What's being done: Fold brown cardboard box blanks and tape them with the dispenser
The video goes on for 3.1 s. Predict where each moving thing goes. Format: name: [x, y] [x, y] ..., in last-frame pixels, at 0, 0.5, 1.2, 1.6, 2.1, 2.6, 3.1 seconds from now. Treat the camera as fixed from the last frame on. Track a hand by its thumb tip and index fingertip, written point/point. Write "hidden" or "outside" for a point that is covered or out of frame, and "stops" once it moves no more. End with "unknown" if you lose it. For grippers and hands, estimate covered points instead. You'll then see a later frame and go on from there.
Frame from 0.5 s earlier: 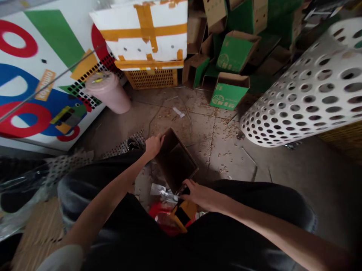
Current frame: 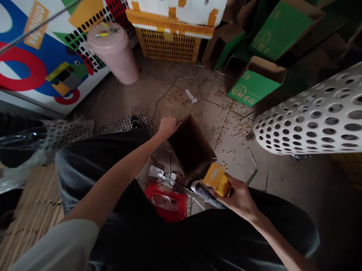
brown cardboard box: [191, 146] [189, 145] [187, 143] [193, 149] [184, 151] [185, 150] [182, 148]
yellow tape dispenser: [217, 181] [201, 151] [201, 145] [205, 145] [209, 144] [198, 142] [197, 149]
left hand: [182, 123]/[173, 124] [181, 128]/[176, 129] [185, 152]/[178, 150] [194, 145]/[200, 139] [193, 144]/[196, 142] [195, 143]/[198, 137] [195, 127]/[197, 135]
right hand: [211, 190]/[213, 177] [197, 159]/[204, 156] [197, 153]/[205, 150] unknown

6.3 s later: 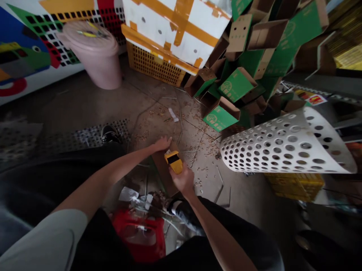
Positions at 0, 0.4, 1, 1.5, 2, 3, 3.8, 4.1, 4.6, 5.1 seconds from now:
brown cardboard box: [164, 167] [163, 172] [185, 170] [184, 173] [184, 173] [204, 208] [172, 159] [167, 151] stops
yellow tape dispenser: [174, 161] [171, 161] [177, 172] [188, 209] [188, 208] [249, 175] [232, 168] [217, 158] [211, 152] [218, 158]
left hand: [173, 137]/[170, 137] [174, 140]/[171, 133] [183, 153]/[183, 148] [182, 153]/[183, 147] [181, 153]/[183, 148] [111, 215]/[132, 214] [163, 158]/[169, 142] [170, 151]/[168, 136] [171, 146]/[168, 133] [167, 144]/[167, 131]
right hand: [171, 167]/[180, 167] [169, 169]/[179, 167] [175, 180]/[182, 177] [187, 218]/[193, 210] [178, 194]/[180, 194] [245, 180]/[244, 177] [229, 166]/[231, 168] [211, 156]/[217, 159] [204, 151]/[212, 153] [211, 159]/[218, 160]

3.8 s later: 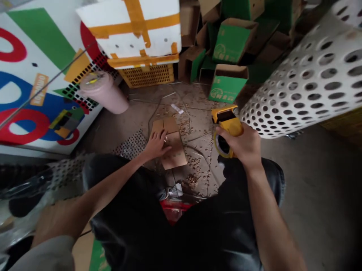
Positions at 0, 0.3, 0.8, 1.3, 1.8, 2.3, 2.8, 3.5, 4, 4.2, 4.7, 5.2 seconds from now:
brown cardboard box: [170, 143] [165, 138] [164, 137] [165, 138] [165, 136] [167, 137] [169, 141] [169, 144] [172, 152] [171, 155] [172, 164] [173, 169]
yellow tape dispenser: [227, 128] [209, 125] [201, 122] [206, 124] [208, 129] [198, 127] [195, 128] [200, 129] [200, 130] [200, 130] [198, 130] [193, 130]
left hand: [170, 147]/[169, 131] [173, 139]/[168, 128] [173, 134]/[167, 125] [169, 134]/[166, 123] [169, 132]/[165, 122] [169, 131]/[167, 128] [177, 151]/[166, 133] [174, 150]/[166, 129] [172, 145]/[167, 136] [169, 139]/[167, 138] [174, 157]/[174, 149] [173, 157]/[175, 152]
right hand: [219, 127]/[229, 130] [200, 125]/[212, 127] [193, 124]/[206, 124] [197, 127]/[211, 126] [199, 131]/[212, 127] [190, 133]/[201, 128] [190, 135]/[200, 131] [194, 137]/[205, 133] [195, 137]/[206, 135] [195, 137]/[206, 135] [192, 137]/[203, 134] [189, 138]/[199, 135]

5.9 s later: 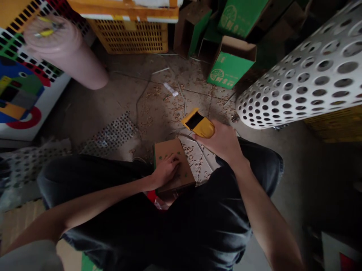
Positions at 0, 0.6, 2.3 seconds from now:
left hand: [178, 165]/[182, 165] [183, 158]/[181, 159] [174, 143]/[175, 143]

